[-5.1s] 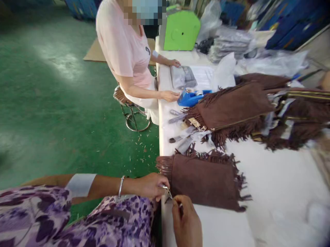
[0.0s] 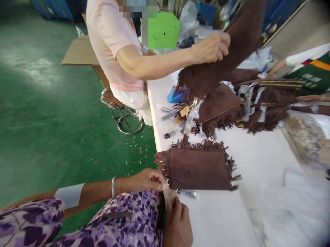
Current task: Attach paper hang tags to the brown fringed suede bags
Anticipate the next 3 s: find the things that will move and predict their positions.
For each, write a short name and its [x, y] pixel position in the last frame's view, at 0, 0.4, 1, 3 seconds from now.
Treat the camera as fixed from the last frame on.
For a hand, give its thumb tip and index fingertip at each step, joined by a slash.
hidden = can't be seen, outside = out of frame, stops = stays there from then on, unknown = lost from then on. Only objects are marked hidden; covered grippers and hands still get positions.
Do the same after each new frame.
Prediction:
brown paper hang tag: [170, 196] [168, 193] [173, 190] [162, 170]
left hand: [164, 190]/[162, 189] [164, 181]/[161, 181] [164, 173]/[163, 174] [161, 178]/[168, 168]
right hand: [170, 204]/[176, 200] [164, 201]/[174, 194] [174, 198]/[176, 193] unknown

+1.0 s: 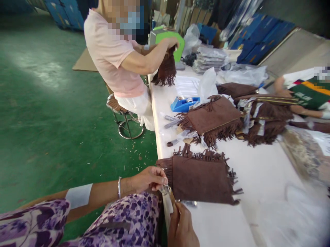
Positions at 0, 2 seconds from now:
brown paper hang tag: [173, 201] [163, 179]
left hand: [167, 182]/[165, 183] [163, 187]/[171, 176]

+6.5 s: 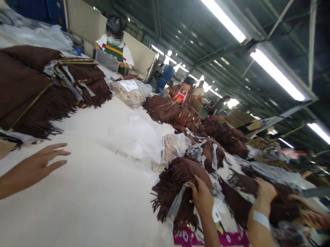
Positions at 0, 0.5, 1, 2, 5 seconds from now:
brown fringed suede bag: [186, 180] [152, 194] [77, 243] [54, 158] [65, 154]
right hand: [191, 181]/[195, 175] [142, 229]/[141, 214] unknown

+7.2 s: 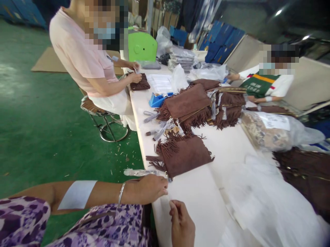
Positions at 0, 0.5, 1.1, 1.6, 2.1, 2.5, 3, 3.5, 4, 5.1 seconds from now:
brown fringed suede bag: [186, 154] [186, 155] [176, 162] stops
left hand: [168, 194]/[166, 192] [164, 178]/[161, 171] [144, 184]/[149, 180] [150, 176]/[148, 183] [153, 173]/[150, 183] [152, 181]/[151, 184] [149, 182]/[151, 182] [149, 181]/[149, 183] [148, 181]/[147, 183] [150, 184]/[150, 185]
right hand: [173, 204]/[170, 206] [179, 187]/[178, 188] [166, 179]/[164, 182] [159, 178]/[158, 183] [159, 178]/[158, 182] [157, 178]/[157, 182] [155, 179]/[155, 183] [154, 183]/[151, 182] [157, 181]/[155, 181] [159, 179]/[158, 181]

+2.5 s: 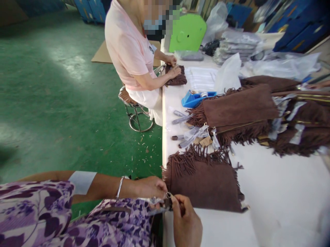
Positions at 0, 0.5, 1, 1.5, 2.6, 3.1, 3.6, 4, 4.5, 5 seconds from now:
brown paper hang tag: hidden [194, 216] [194, 215] [194, 217] hidden hidden [190, 222] [186, 224] stops
left hand: [170, 199]/[167, 199] [166, 197]/[167, 196] [165, 196]/[166, 196] [165, 194]/[163, 195] [166, 199]/[166, 199] [174, 208]/[175, 213] [170, 220]/[161, 224] [166, 225]/[161, 224] [169, 213]/[158, 228] [161, 222]/[157, 216]
right hand: [176, 198]/[174, 200] [173, 198]/[171, 199] [171, 201]/[168, 197] [175, 201]/[173, 197] [178, 199]/[176, 198] [180, 206]/[178, 207] [171, 223]/[168, 218] [172, 224]/[168, 220] [169, 220]/[166, 217] [165, 216]/[164, 215]

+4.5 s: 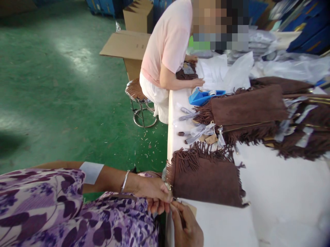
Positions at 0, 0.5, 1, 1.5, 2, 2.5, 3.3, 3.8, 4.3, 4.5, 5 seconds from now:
brown paper hang tag: [191, 211] [190, 211] hidden hidden hidden hidden [186, 201] [172, 196] [159, 191] [157, 182] [159, 180]
left hand: [177, 200]/[166, 213] [169, 208]/[164, 203] [169, 197]/[167, 188] [165, 190]/[166, 189] unknown
right hand: [176, 207]/[172, 205] [172, 203]/[169, 204] [180, 198]/[179, 197] [178, 194]/[177, 191] [177, 191]/[175, 190] [174, 190]/[173, 187] [182, 193]/[182, 187] [173, 185]/[173, 174] [174, 173]/[170, 173] [175, 172]/[172, 172] [176, 173]/[174, 174]

